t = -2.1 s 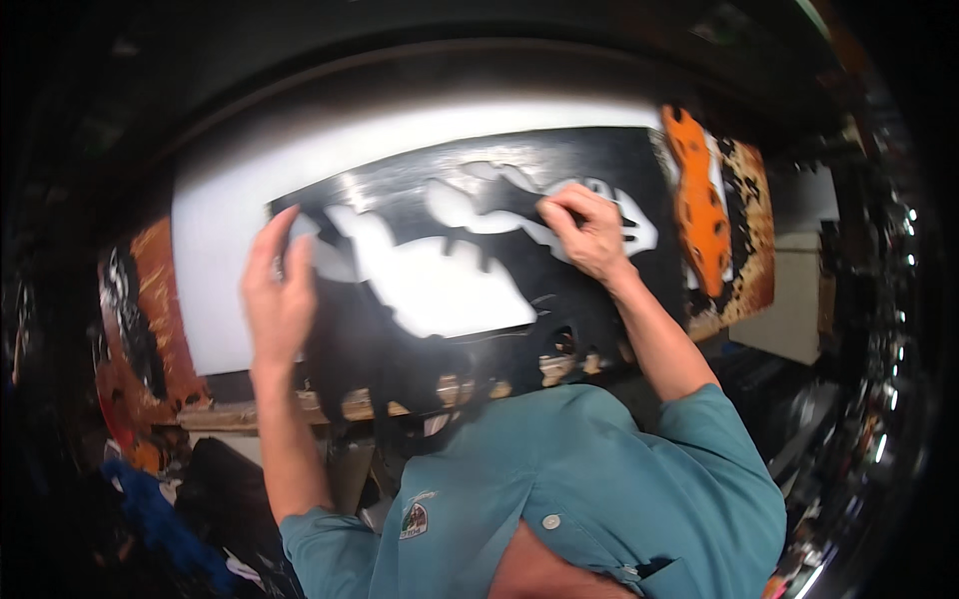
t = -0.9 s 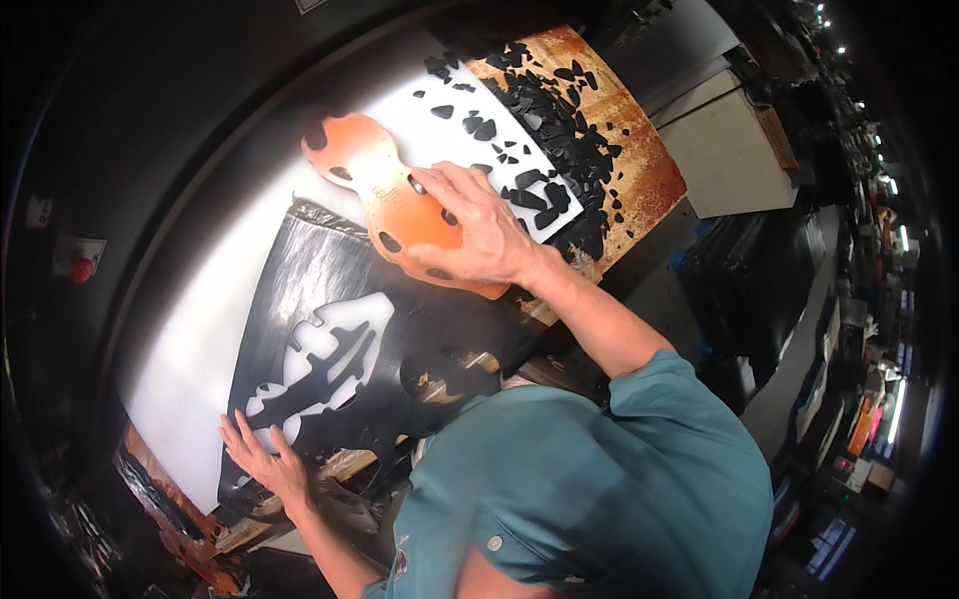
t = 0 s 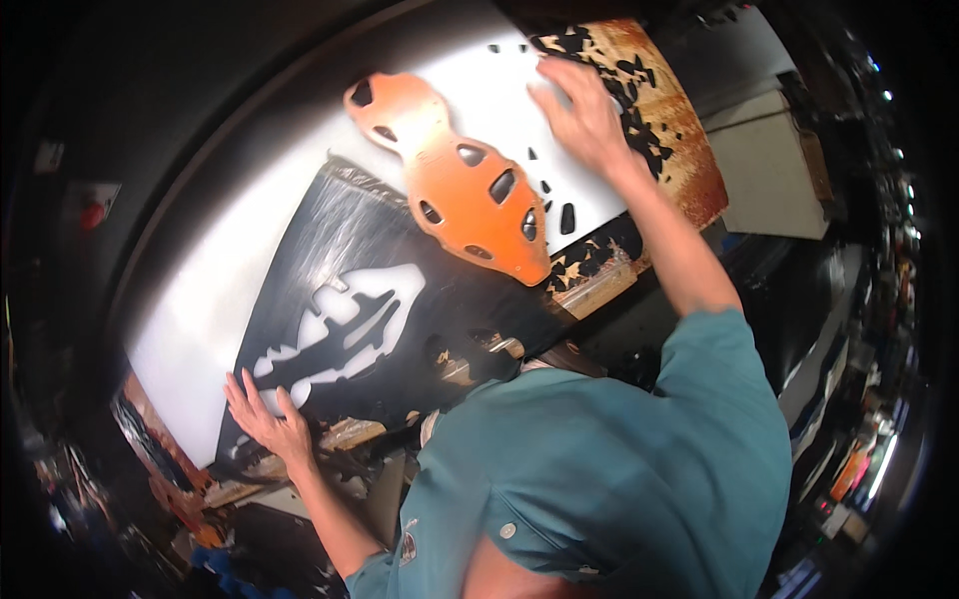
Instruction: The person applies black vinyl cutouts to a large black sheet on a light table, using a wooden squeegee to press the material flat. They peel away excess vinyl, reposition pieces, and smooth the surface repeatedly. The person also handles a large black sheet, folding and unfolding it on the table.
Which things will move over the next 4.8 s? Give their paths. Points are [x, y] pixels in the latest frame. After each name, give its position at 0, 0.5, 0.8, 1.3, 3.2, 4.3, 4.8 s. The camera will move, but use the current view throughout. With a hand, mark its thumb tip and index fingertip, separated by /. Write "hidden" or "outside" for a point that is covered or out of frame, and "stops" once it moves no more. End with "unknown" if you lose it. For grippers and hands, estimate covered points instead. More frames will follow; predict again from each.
black sheet with cut-out holes: [367, 314] [390, 307] [449, 316] [449, 390] [734, 503] hidden hidden
orange wooden cutting die: [454, 180] [464, 142] [526, 114] [573, 145] stops
left hand: [276, 389]/[243, 370] [296, 395]/[257, 390] [353, 431]/[342, 432] [431, 466]/[418, 479] [712, 563]/[716, 561] [671, 441]/[668, 434] [741, 365]/[737, 360]
right hand: [522, 106]/[533, 72] [518, 227]/[494, 140] [571, 191]/[554, 112] [485, 421]/[467, 389] outside [620, 466]/[616, 464] [719, 414]/[712, 413]

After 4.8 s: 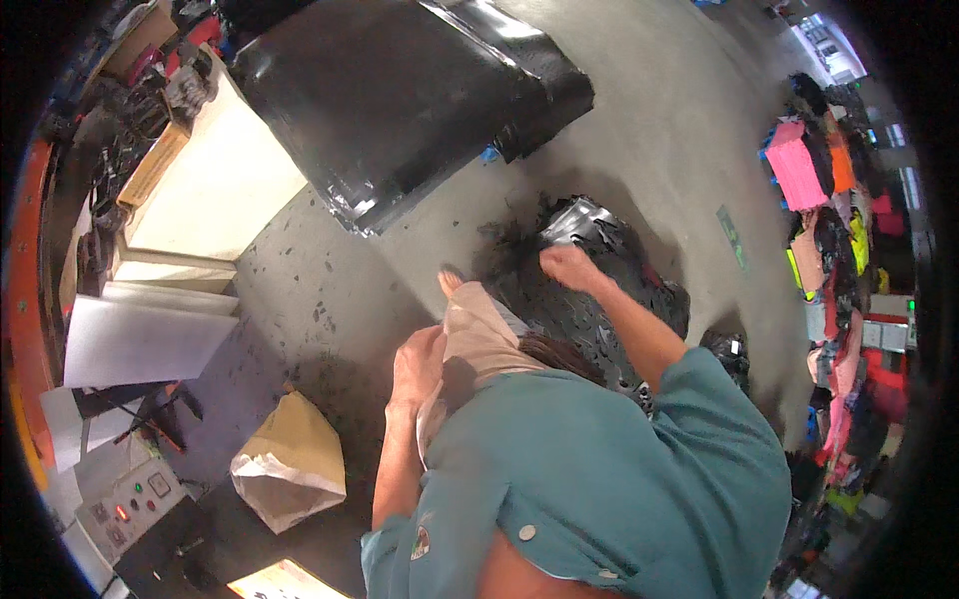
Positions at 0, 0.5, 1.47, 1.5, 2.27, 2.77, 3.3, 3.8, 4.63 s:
large glossy black sheet: [390, 105] [380, 93] [375, 81] [362, 82] [288, 122] [298, 271] [336, 412] [406, 388] outside
left hand: [441, 337]/[437, 328] [386, 216]/[386, 220] [344, 82]/[341, 97] [343, 75]/[339, 94] [275, 104]/[273, 107] [141, 353]/[149, 367] [274, 552]/[281, 539] [479, 492]/[477, 482] outside
right hand: [544, 262]/[546, 265] [487, 88]/[508, 82] [366, 99]/[380, 104] [359, 103]/[374, 109] [324, 174]/[335, 172] [345, 121]/[322, 151] [247, 252]/[257, 241] [298, 296]/[305, 297] unknown

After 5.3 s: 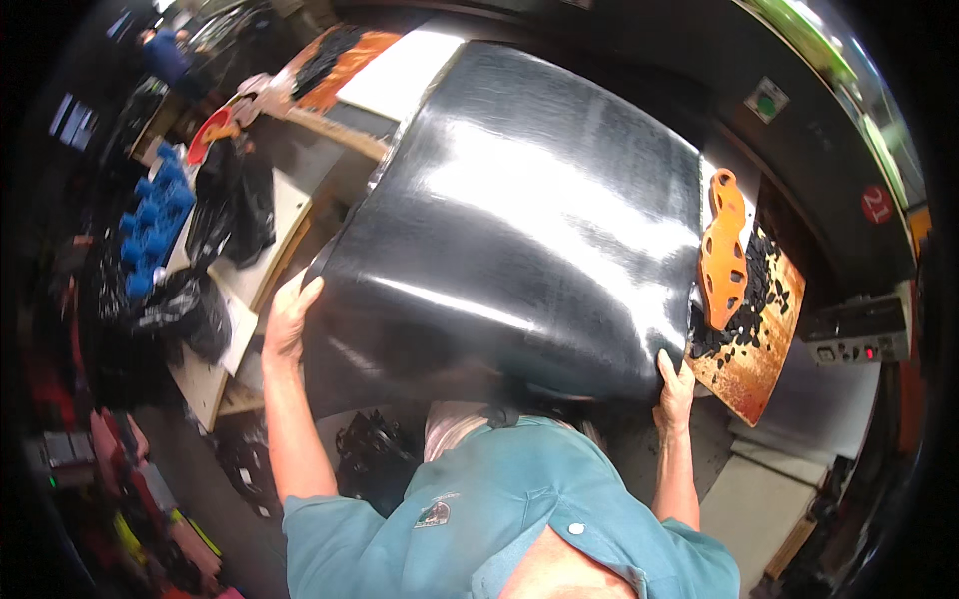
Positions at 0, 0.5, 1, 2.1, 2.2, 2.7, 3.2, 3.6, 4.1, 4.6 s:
large glossy black sheet: [517, 240] [509, 174] [481, 174] [474, 171] [477, 165] [419, 163] [500, 158] [523, 171] [547, 162] [544, 156]
left hand: [320, 281]/[331, 262] [333, 144]/[342, 124] [322, 176]/[335, 167] [271, 195]/[285, 191] [266, 199]/[281, 195] [219, 229]/[224, 221] [403, 68]/[412, 70] [407, 100]/[402, 107] [495, 112]/[495, 82] [512, 145]/[527, 110]
right hand: [664, 358]/[661, 343] [643, 337]/[645, 326] [588, 322]/[593, 316] [545, 243]/[547, 249] [542, 231]/[544, 238] [469, 199]/[472, 207] [686, 161]/[685, 166] [667, 209]/[669, 213] [641, 174]/[667, 168] [687, 300]/[739, 265]

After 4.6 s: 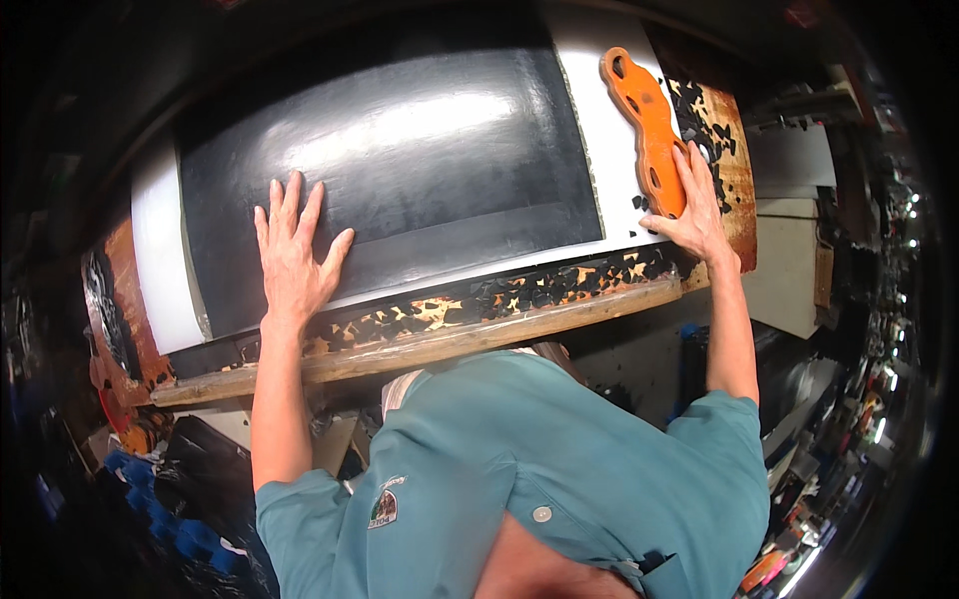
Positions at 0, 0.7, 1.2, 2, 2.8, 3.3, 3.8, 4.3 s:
orange wooden cutting die: [649, 135] [578, 162] [291, 172] [219, 195] [229, 228] hidden hidden hidden
left hand: [346, 230]/[320, 180] [366, 216]/[330, 169] [249, 273]/[216, 240] [226, 275]/[191, 244] [288, 354]/[282, 353] [267, 331]/[268, 338] stops
right hand: [643, 220]/[676, 145] [596, 232]/[613, 155] [331, 261]/[317, 174] [240, 265]/[235, 192] [351, 184]/[366, 170] [722, 133]/[705, 137] [510, 258]/[518, 264] [527, 255]/[533, 258]

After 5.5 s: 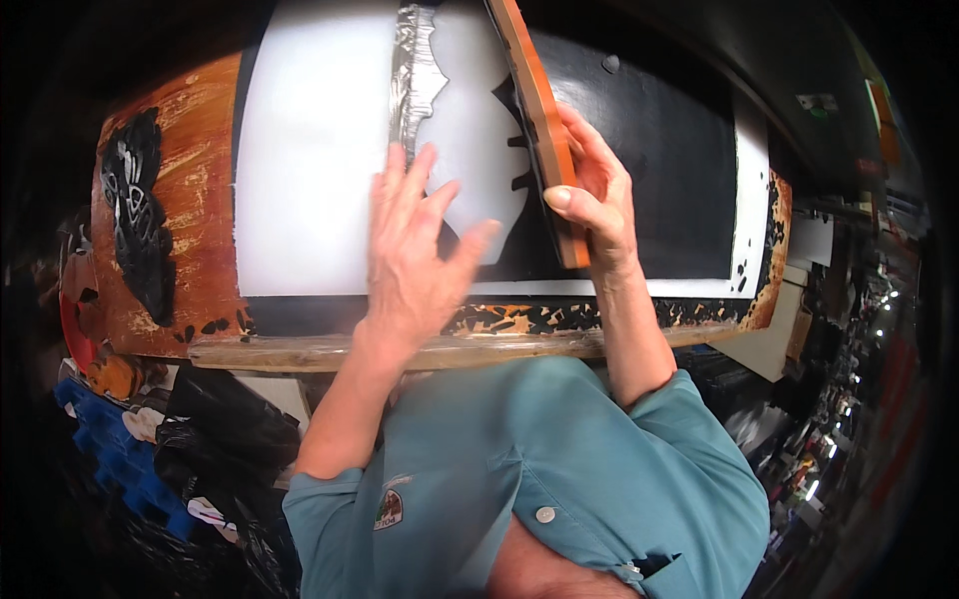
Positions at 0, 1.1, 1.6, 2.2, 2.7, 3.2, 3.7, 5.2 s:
orange wooden cutting die: [539, 127] [577, 133] [722, 201] [607, 156] [570, 136] [567, 191] hidden [571, 141]
small black offcut: [610, 64] hidden [649, 117] hidden hidden hidden hidden hidden
left hand: [476, 223]/[453, 180] [465, 147]/[466, 119] [624, 209]/[640, 186] [533, 298]/[543, 269] [497, 248]/[512, 208] [475, 311]/[470, 320] [467, 296]/[444, 313] [512, 194]/[518, 162]
right hand: [547, 195]/[553, 106] [560, 232]/[591, 150] [729, 292]/[716, 219] [591, 242]/[623, 160] [544, 219]/[582, 147] [578, 225]/[619, 178] [750, 273]/[739, 273] [533, 196]/[597, 129]

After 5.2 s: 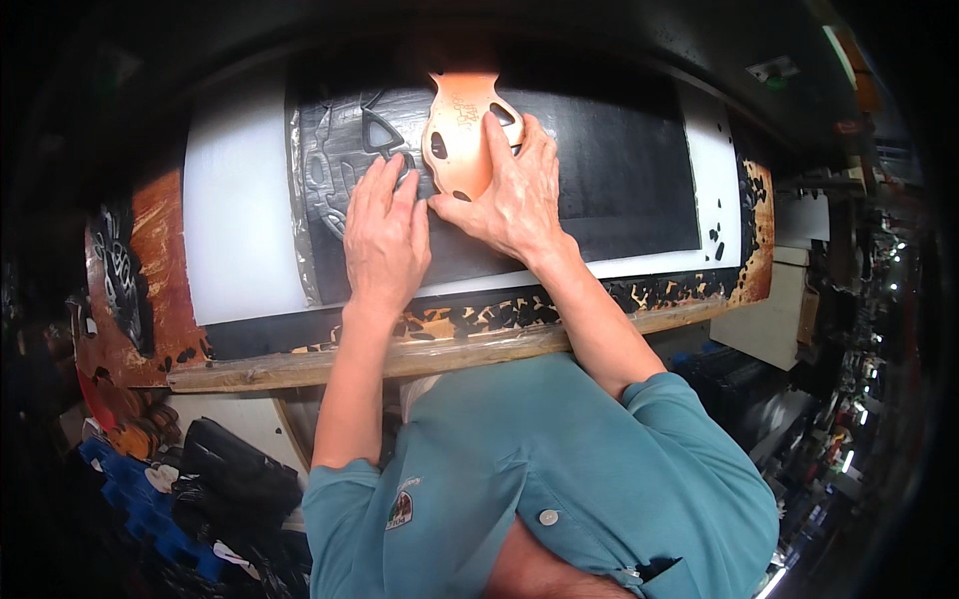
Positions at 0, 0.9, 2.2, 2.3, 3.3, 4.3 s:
orange wooden cutting die: [468, 135] [528, 125] [566, 150] [565, 154] hidden [562, 140]
left hand: [414, 200]/[411, 167] [524, 214]/[512, 210] [491, 320]/[491, 318] [491, 320]/[491, 322] [536, 307]/[525, 317] [535, 213]/[532, 187]
right hand: [442, 198]/[493, 116] [541, 154]/[537, 107] [553, 154]/[588, 121] [562, 146]/[591, 120] [633, 262]/[634, 265] [542, 193]/[589, 118]

